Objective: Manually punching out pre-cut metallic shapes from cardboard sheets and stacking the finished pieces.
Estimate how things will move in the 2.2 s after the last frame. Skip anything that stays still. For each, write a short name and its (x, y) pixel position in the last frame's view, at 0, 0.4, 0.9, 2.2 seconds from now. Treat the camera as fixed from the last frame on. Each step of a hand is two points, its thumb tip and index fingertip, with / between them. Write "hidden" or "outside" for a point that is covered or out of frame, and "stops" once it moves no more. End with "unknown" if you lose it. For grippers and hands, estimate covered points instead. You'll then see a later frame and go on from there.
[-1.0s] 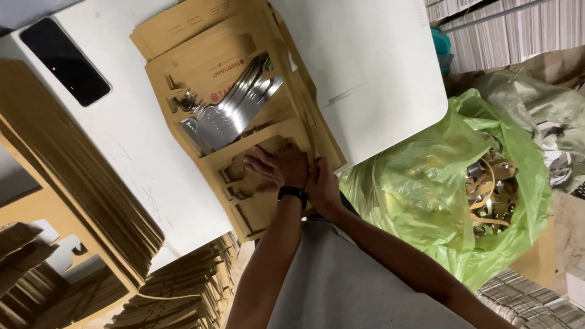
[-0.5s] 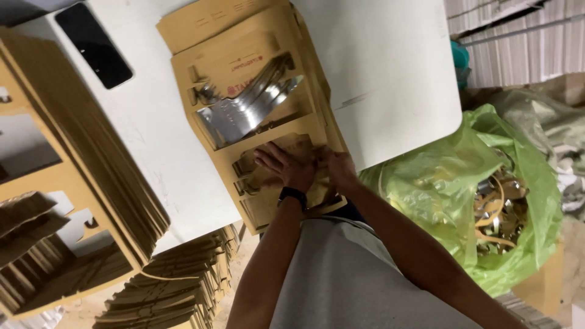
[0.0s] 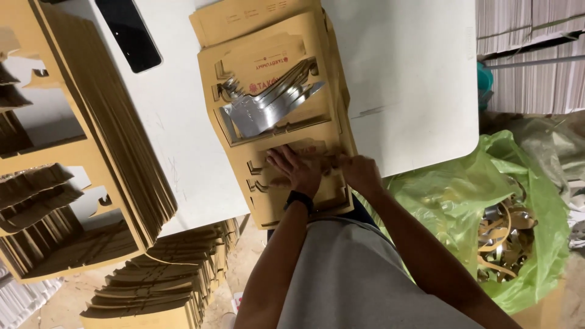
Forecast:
left hand: (319, 158)/(280, 144) (316, 145)/(280, 142) (316, 145)/(281, 143) (244, 180)/(228, 159)
right hand: (337, 154)/(344, 169) (321, 149)/(333, 154) (330, 137)/(333, 149) (334, 144)/(332, 157)

